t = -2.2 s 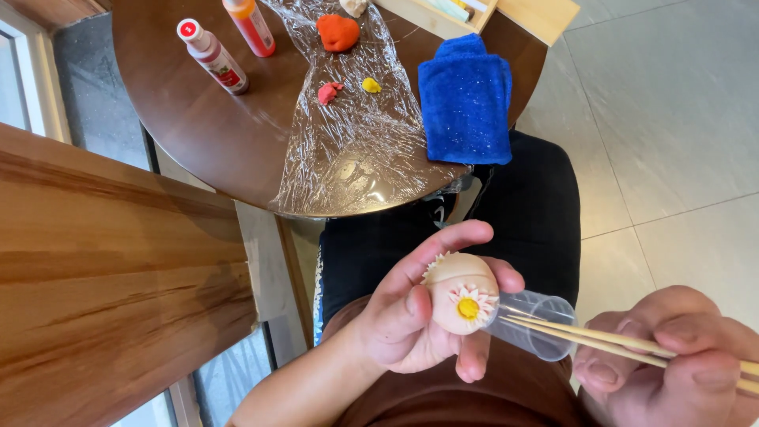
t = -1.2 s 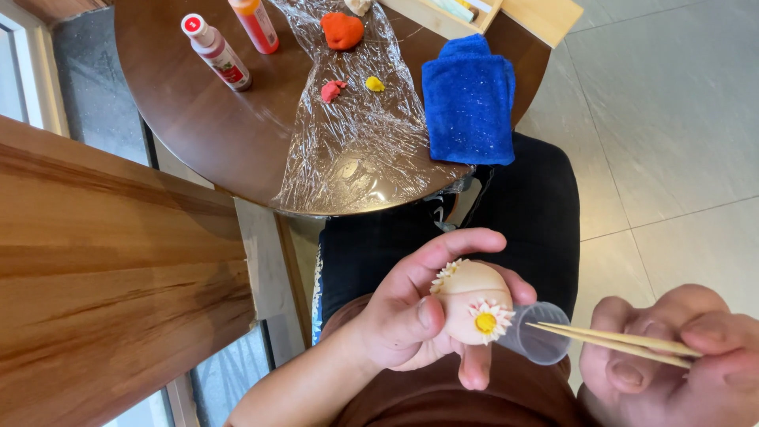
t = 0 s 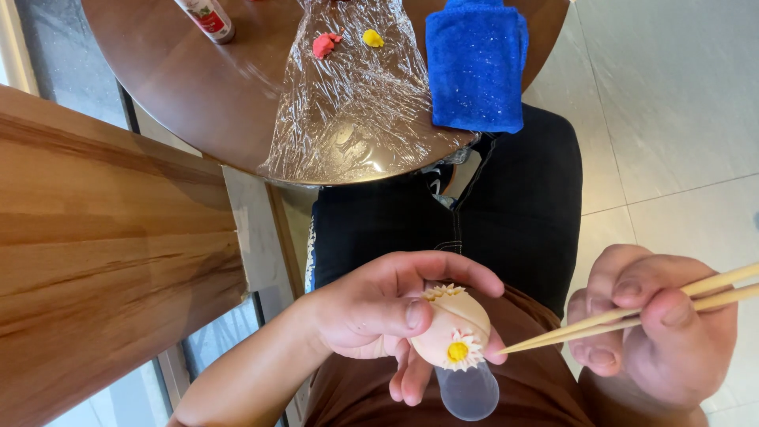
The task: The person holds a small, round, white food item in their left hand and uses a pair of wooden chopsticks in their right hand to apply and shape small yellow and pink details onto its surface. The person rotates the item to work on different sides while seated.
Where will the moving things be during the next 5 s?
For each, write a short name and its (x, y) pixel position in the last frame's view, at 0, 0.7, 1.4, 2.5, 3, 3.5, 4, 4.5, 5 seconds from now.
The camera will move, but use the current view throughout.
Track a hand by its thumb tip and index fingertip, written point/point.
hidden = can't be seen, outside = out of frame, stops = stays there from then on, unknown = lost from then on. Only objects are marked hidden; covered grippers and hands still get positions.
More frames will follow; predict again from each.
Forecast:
round white flower-decorated pastry: (452, 327) (454, 333) (452, 335) (449, 331) (447, 331) (448, 332) (450, 329) (449, 326) (419, 267)
pair of wooden chopsticks: (634, 316) (631, 316) (625, 314) (624, 315) (623, 316) (623, 320) (626, 335) (630, 337) (632, 179)
clear plastic measuring cup: (467, 388) (468, 394) (466, 396) (468, 390) (465, 390) (466, 390) (466, 385) (464, 379) (446, 301)
left hand: (418, 315)/(495, 292) (422, 322)/(497, 313) (421, 324)/(494, 316) (415, 318)/(489, 313) (413, 318)/(488, 313) (415, 322)/(488, 313) (416, 325)/(488, 308) (416, 323)/(487, 304) (399, 283)/(445, 230)
right hand: (659, 301)/(619, 302) (651, 302)/(610, 303) (640, 303)/(604, 302) (635, 300)/(600, 303) (629, 299)/(592, 303) (632, 302)/(589, 308) (652, 319)/(610, 324) (657, 322)/(616, 323) (638, 156)/(611, 156)

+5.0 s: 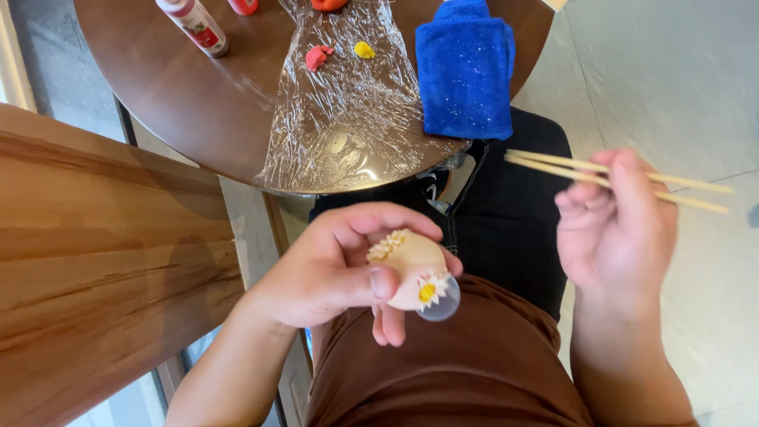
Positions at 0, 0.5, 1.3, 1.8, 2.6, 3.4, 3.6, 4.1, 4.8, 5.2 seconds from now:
round white flower-decorated pastry: (410, 269) (368, 132) (367, 131) (423, 237) (437, 265) (434, 264) (432, 263) (426, 268) stops
pair of wooden chopsticks: (617, 180) (596, 114) (614, 229) (694, 342) (653, 355) (644, 344) (644, 344) (656, 345) (635, 310) (632, 306)
clear plastic measuring cup: (438, 301) (381, 165) (387, 156) (520, 206) (538, 218) (533, 217) (531, 213) (523, 210) (511, 201) (505, 198)
left hand: (391, 284)/(436, 233) (377, 134)/(374, 100) (371, 135)/(363, 95) (384, 276)/(429, 158) (400, 319)/(434, 197) (397, 318)/(434, 211) (396, 317)/(430, 208) (391, 323)/(417, 204) (401, 335)/(411, 216) (405, 335)/(409, 223)
right hand: (622, 158)/(595, 158) (584, 91)/(576, 96) (588, 196)/(567, 190) outside/(737, 346) (717, 379)/(656, 348) (691, 370)/(641, 337) (689, 366)/(639, 333) (722, 348)/(673, 327) (664, 298)/(619, 290) (655, 291)/(614, 281)

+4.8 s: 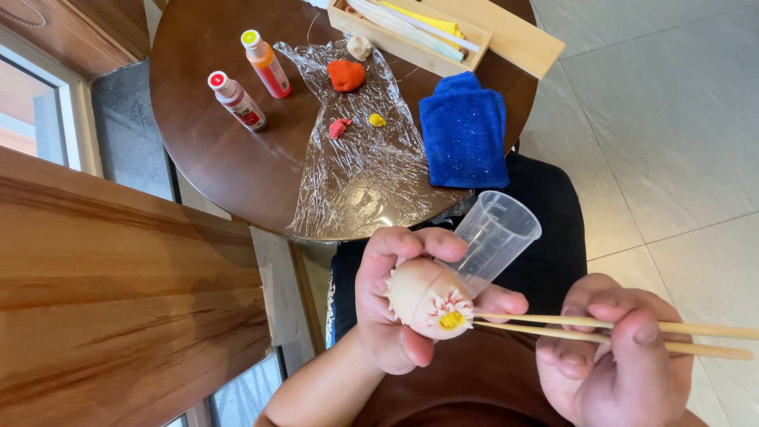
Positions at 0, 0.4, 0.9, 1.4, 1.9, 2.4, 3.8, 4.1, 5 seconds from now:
round white flower-decorated pastry: (429, 298) (429, 297) (428, 300) (433, 305) (433, 302) (432, 300) (374, 172) (379, 174) (379, 179)
pair of wooden chopsticks: (614, 331) (613, 328) (615, 328) (619, 333) (621, 334) (621, 335) (596, 199) (601, 202) (605, 207)
clear plastic measuring cup: (492, 240) (488, 237) (487, 239) (493, 243) (491, 241) (488, 240) (385, 195) (384, 198) (381, 204)
left hand: (410, 352)/(414, 254) (414, 352)/(414, 260) (413, 355)/(414, 262) (416, 363)/(418, 264) (417, 361)/(418, 263) (416, 358)/(419, 262) (386, 163)/(365, 147) (399, 166)/(371, 148) (409, 183)/(349, 146)
right hand: (638, 319)/(598, 313) (633, 314)/(594, 306) (627, 313)/(592, 310) (633, 314)/(593, 318) (641, 315)/(599, 318) (645, 320)/(603, 316) (587, 177)/(573, 179) (592, 181)/(577, 183) (597, 186)/(586, 190)

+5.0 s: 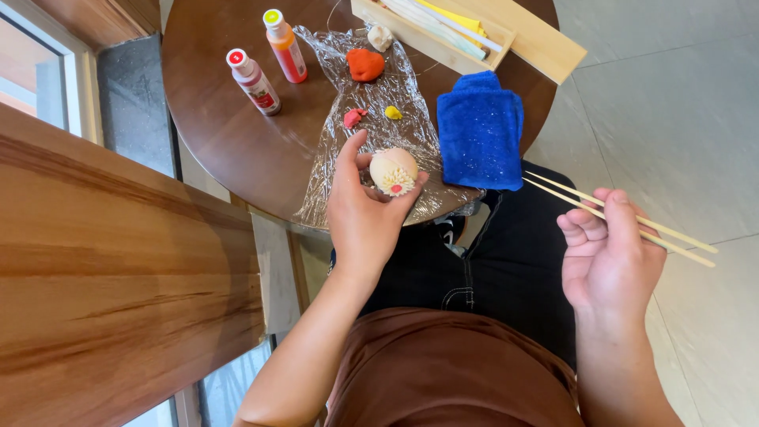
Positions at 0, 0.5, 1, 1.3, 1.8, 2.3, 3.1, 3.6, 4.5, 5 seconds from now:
round white flower-decorated pastry: (394, 171) (394, 172) (394, 172) (397, 174) (400, 185) (449, 248) (491, 296) stops
pair of wooden chopsticks: (619, 216) (634, 221) (635, 222) (632, 221) (628, 221) (647, 289) (637, 376) (639, 374) (644, 365) (636, 364)
clear plastic measuring cup: (394, 197) (394, 197) (394, 197) (400, 196) (411, 195) (425, 193) (442, 238) (442, 238) (432, 239) (427, 245)
left hand: (424, 177)/(365, 136) (338, 173)/(357, 160) (384, 145)/(407, 174) (401, 156)/(407, 171) (401, 175)/(417, 164) (465, 282)/(455, 218) (517, 337)/(496, 272) (521, 336)/(497, 274) (519, 336)/(487, 272) (519, 338)/(486, 277)
right hand: (612, 195)/(601, 198) (630, 197)/(615, 199) (628, 197)/(616, 200) (624, 200)/(610, 199) (623, 200)/(608, 202) (693, 287)/(657, 277) (706, 397)/(653, 372) (696, 391)/(647, 368) (701, 374)/(654, 353) (672, 363)/(632, 350)

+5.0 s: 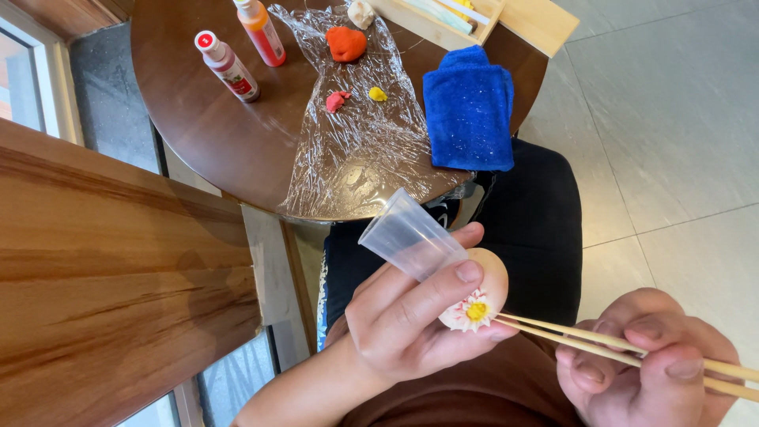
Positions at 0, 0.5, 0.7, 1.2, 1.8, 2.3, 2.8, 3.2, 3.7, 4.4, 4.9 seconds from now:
round white flower-decorated pastry: (474, 292) (472, 290) (472, 292) (472, 292) (477, 293) (476, 292) (468, 292) (484, 303) stops
pair of wooden chopsticks: (631, 352) (628, 350) (627, 349) (627, 349) (629, 358) (633, 368) (644, 367) (643, 341) stops
clear plastic measuring cup: (412, 237) (410, 235) (409, 237) (410, 238) (411, 242) (411, 242) (409, 236) (446, 237) stops
left hand: (509, 333)/(472, 271) (506, 329)/(469, 268) (506, 330)/(467, 271) (507, 330)/(468, 271) (508, 329)/(472, 277) (508, 324)/(472, 275) (501, 333)/(468, 270) (512, 348)/(496, 275) (513, 346)/(499, 278) stops
right hand: (668, 352)/(627, 338) (660, 346)/(620, 332) (662, 345)/(617, 331) (657, 343)/(619, 336) (660, 346)/(615, 355) (681, 377)/(623, 365) (726, 382)/(665, 365) (732, 340)/(681, 334) (713, 339)/(664, 329) (712, 337)/(657, 320) (710, 335)/(651, 321)

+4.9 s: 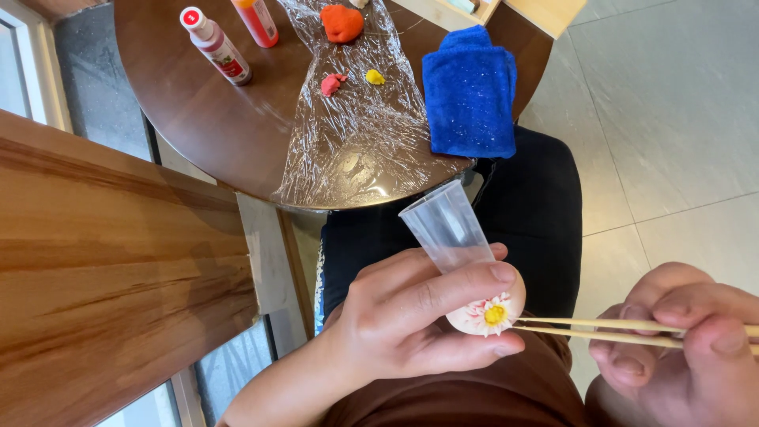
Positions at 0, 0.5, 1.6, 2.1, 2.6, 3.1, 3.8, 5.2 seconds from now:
round white flower-decorated pastry: (486, 300) (484, 299) (487, 304) (486, 301) (482, 295) (476, 289) (427, 271) (467, 314)
pair of wooden chopsticks: (646, 332) (643, 327) (644, 334) (642, 345) (642, 345) (662, 329) (607, 134) (644, 326)
clear plastic measuring cup: (447, 228) (444, 227) (447, 233) (442, 231) (436, 226) (432, 221) (385, 215) (451, 242)
left hand: (514, 347)/(501, 275) (511, 347)/(496, 273) (515, 350)/(504, 282) (513, 343)/(499, 278) (508, 335)/(495, 268) (507, 327)/(490, 263) (460, 312)/(434, 249) (490, 366)/(491, 296)
right hand: (721, 330)/(659, 315) (686, 313)/(645, 314) (693, 318)/(643, 323) (596, 351)/(706, 350) (657, 354)/(660, 338) (665, 350)/(683, 332) (594, 113)/(587, 117) (702, 317)/(644, 309)

